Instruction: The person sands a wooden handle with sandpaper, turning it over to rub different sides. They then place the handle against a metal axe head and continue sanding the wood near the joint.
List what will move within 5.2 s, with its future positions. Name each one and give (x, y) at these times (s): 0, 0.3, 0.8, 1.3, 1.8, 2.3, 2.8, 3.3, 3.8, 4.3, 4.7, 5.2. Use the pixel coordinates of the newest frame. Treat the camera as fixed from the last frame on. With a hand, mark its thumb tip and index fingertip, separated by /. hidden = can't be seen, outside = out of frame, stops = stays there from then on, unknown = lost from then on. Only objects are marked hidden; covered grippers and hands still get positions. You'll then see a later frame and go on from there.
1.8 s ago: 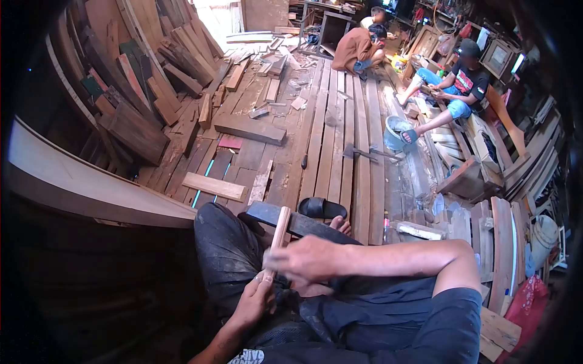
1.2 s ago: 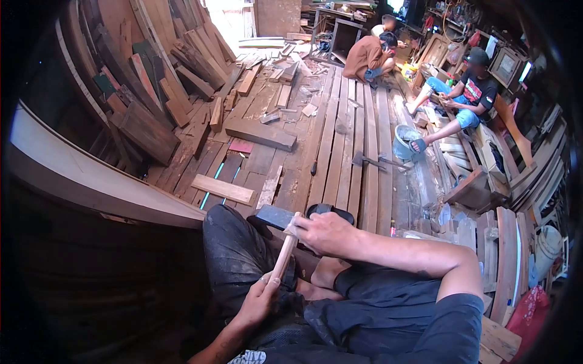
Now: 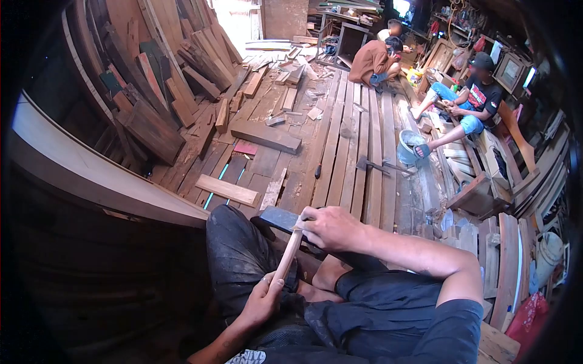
folded piece of sandpaper: (300, 225) (294, 240) (300, 226) (287, 265) (286, 257) (295, 236) (294, 237) (285, 259) (287, 249) (293, 240) (291, 242) (283, 270)
right hand: (308, 234)/(300, 228) (300, 248)/(295, 246) (310, 235)/(309, 229) (301, 274)/(289, 269) (302, 263)/(296, 256) (308, 244)/(305, 235) (308, 245)/(307, 237) (297, 265)/(289, 254) (300, 248)/(285, 243) (304, 239)/(291, 232) (301, 241)/(288, 234) (292, 264)/(281, 259)

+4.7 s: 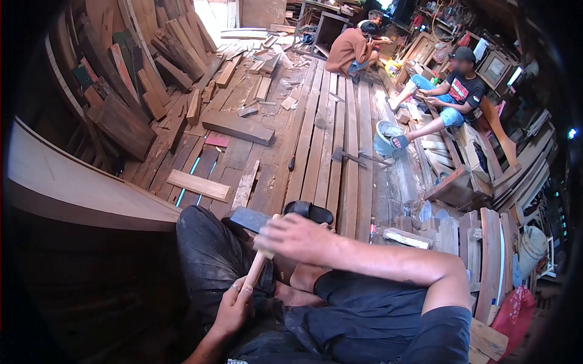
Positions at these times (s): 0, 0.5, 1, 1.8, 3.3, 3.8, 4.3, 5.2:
light wooden handle: (261, 257) (261, 250) (259, 259) (258, 262) (241, 261) (185, 259) (202, 257) (257, 253)
folded piece of sandpaper: (264, 248) (257, 278) (262, 246) (268, 234) (251, 233) (180, 238) (202, 231) (266, 221)
left hand: (249, 286)/(254, 277) (249, 286)/(253, 275) (249, 287)/(252, 277) (251, 287)/(254, 277) (232, 278)/(245, 279) (181, 278)/(189, 268) (194, 277)/(198, 268) (247, 280)/(248, 266)
right hand: (275, 247)/(260, 239) (267, 271)/(254, 266) (275, 245)/(256, 239) (286, 232)/(261, 226) (266, 227)/(247, 225) (194, 230)/(174, 229) (218, 224)/(199, 224) (291, 224)/(264, 213)

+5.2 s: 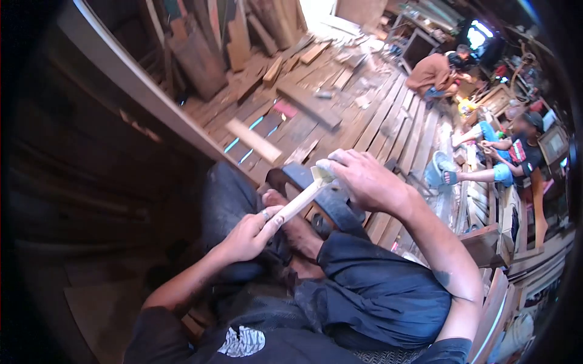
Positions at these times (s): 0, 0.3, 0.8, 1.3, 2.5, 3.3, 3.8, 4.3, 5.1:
light wooden handle: (299, 202) (308, 189) (296, 197) (261, 211) (315, 205) (316, 200) (324, 200) (336, 196) (321, 204)
folded piece of sandpaper: (322, 174) (328, 154) (314, 151) (268, 188) (319, 191) (330, 181) (347, 175) (368, 160) (336, 186)
left hand: (278, 222)/(284, 212) (280, 216)/(290, 202) (264, 232)/(272, 220) (246, 243)/(255, 236) (299, 215)/(306, 202) (294, 212)/(303, 208) (301, 214)/(309, 205) (306, 222)/(311, 217) (302, 224)/(308, 208)
right hand: (342, 186)/(324, 166) (353, 168)/(333, 139) (338, 164)/(316, 131) (277, 202)/(270, 178) (324, 202)/(325, 185) (328, 189)/(325, 174) (341, 185)/(343, 170) (374, 169)/(371, 154) (347, 188)/(353, 182)

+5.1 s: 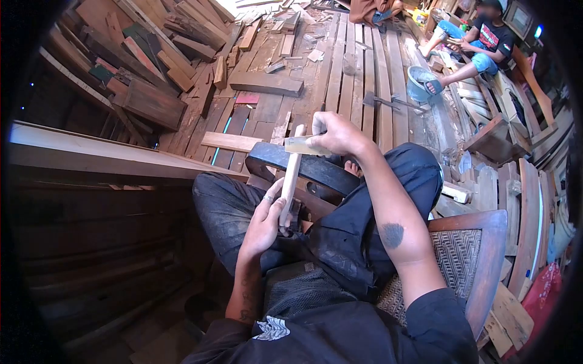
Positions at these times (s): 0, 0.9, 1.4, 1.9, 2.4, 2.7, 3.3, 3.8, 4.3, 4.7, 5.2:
light wooden handle: (292, 171) (281, 197) (283, 195) (279, 200) (281, 196) (276, 198) (278, 198) (276, 194) (273, 193) (265, 193) (276, 194)
folded piece of sandpaper: (302, 146) (287, 166) (287, 146) (299, 150) (287, 173) (288, 161) (298, 183) (297, 169) (288, 177) (267, 199) (268, 222)
left hand: (281, 199)/(284, 180) (280, 226)/(273, 216) (280, 232)/(274, 219) (281, 231)/(279, 217) (284, 228)/(284, 218) (274, 228)/(276, 220) (271, 233)/(269, 219) (265, 230)/(263, 216) (261, 226)/(258, 214) (256, 226)/(255, 212) (264, 230)/(262, 216)
right hand: (314, 143)/(318, 134) (293, 164)/(296, 159) (290, 150)/(288, 134) (295, 159)/(300, 139) (288, 187)/(285, 167) (289, 171)/(289, 151) (297, 193)/(297, 173) (299, 179)/(296, 164) (290, 188)/(289, 176) (280, 209)/(272, 197) (280, 226)/(269, 217)

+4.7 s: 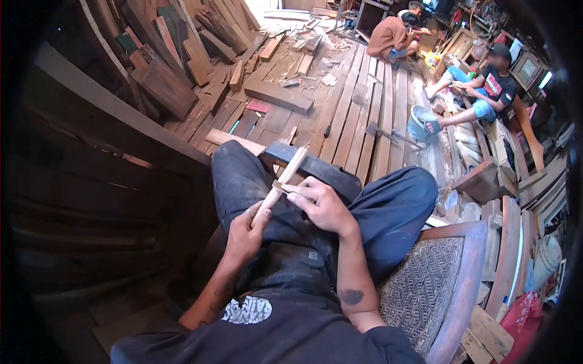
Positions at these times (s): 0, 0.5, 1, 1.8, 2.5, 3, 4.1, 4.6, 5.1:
light wooden handle: (281, 183) (291, 186) (287, 189) (281, 204) (286, 202) stops
folded piece of sandpaper: (282, 188) (281, 208) (298, 176) (284, 210) (295, 193) (283, 209) (307, 181) (312, 180) (296, 188)
left hand: (268, 210)/(266, 200) (274, 216)/(272, 205) (271, 220)/(271, 207) (268, 232)/(267, 216) (271, 232)/(269, 219) stops
right hand: (293, 198)/(287, 187) (292, 212)/(282, 204) (302, 190)/(300, 172) (289, 223)/(279, 205) (296, 205)/(294, 188) (290, 223)/(281, 204) (303, 193)/(302, 177) (311, 191)/(311, 174) (297, 201)/(291, 187)

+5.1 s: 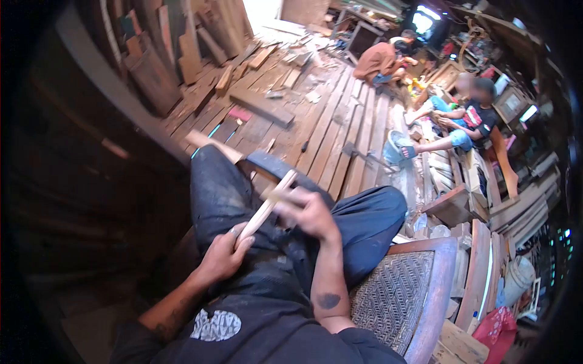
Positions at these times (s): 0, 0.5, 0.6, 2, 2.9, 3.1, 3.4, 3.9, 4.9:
folded piece of sandpaper: (277, 196) (280, 202) (272, 206) (282, 184) (282, 188) (257, 215) (270, 198) (264, 200) (279, 183)
right hand: (277, 208)/(272, 194) (285, 213)/(279, 195) (279, 215)/(272, 199) (281, 196)/(285, 175) (281, 203)/(282, 185) (267, 222)/(260, 203) (272, 210)/(272, 190) (269, 212)/(267, 195) (277, 194)/(280, 173)

